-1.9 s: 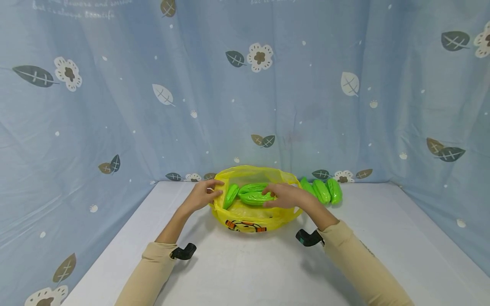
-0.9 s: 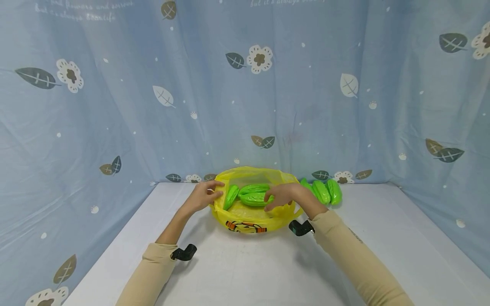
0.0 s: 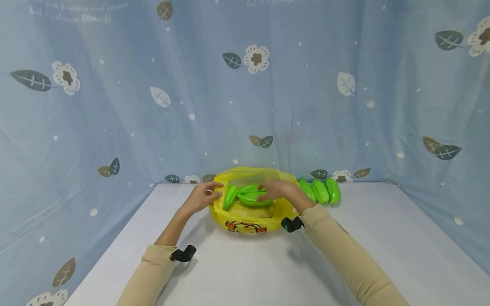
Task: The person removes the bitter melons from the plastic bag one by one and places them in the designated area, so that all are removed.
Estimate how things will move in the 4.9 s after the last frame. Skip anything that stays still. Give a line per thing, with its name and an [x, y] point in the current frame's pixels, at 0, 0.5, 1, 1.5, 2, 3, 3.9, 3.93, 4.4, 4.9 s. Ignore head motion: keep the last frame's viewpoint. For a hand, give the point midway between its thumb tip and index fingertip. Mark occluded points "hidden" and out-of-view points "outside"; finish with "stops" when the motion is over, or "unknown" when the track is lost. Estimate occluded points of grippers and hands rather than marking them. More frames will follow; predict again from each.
green bitter melon: [255, 200] [255, 200] [255, 200] [255, 200] [255, 201] [256, 202] [257, 201] [257, 201] [259, 198] [266, 193]

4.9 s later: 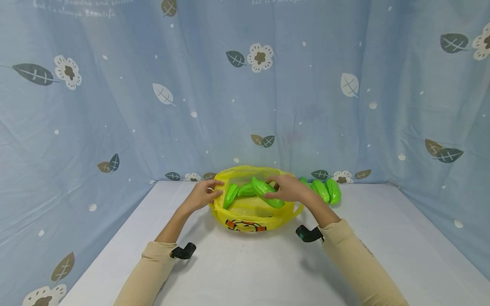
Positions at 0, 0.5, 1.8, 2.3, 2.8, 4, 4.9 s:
green bitter melon: [267, 193] [273, 192] [297, 195] [305, 196] [314, 198] [321, 208] [321, 217]
right hand: [263, 192] [268, 192] [294, 193] [302, 193] [311, 195] [317, 204] [317, 214]

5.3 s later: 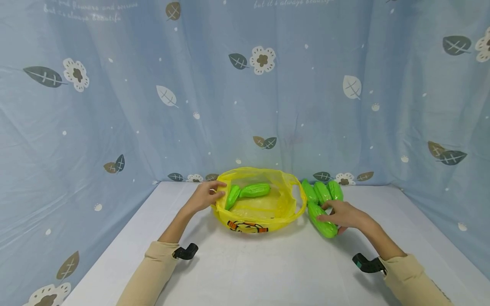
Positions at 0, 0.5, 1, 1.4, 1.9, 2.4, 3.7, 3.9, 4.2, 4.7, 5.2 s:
right hand: [319, 216] [320, 218] [321, 217] [321, 217] [320, 217] [321, 217] [324, 204] [323, 202] [322, 200] [317, 199] [308, 196]

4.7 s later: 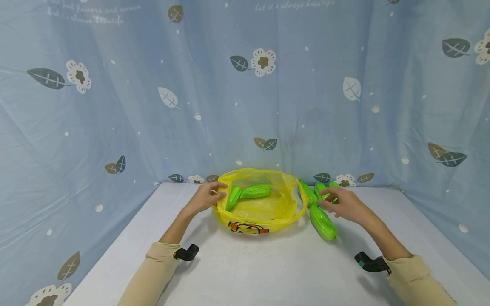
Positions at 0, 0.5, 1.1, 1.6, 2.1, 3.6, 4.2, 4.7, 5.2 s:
right hand: [318, 201] [309, 197] [295, 189] [288, 187] [283, 186] [262, 200] [257, 202] stops

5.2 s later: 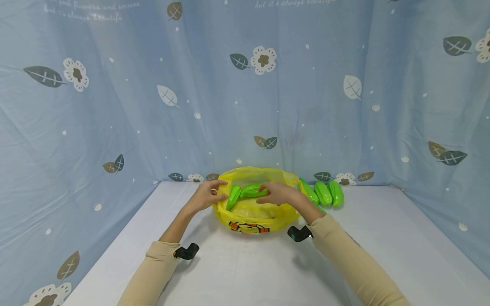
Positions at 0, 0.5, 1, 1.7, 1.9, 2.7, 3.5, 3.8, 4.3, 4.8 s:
right hand: [256, 199] [252, 192] [250, 190] [246, 188] [246, 189] [246, 188] [247, 191] [248, 192] [249, 196] [251, 196]

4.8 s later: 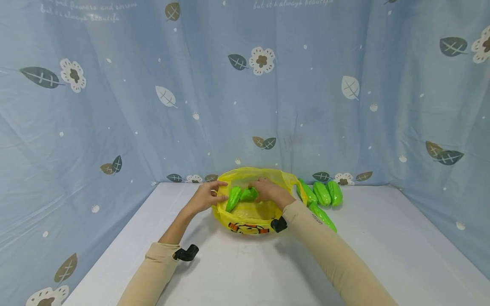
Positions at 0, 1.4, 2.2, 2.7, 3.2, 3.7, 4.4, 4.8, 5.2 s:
green bitter melon: [250, 195] [255, 199] [259, 200] [261, 197] [263, 191] [267, 188] [275, 190] [284, 190] [290, 192]
right hand: [250, 196] [253, 199] [253, 200] [255, 196] [256, 190] [260, 186] [269, 187] [279, 186] [285, 188]

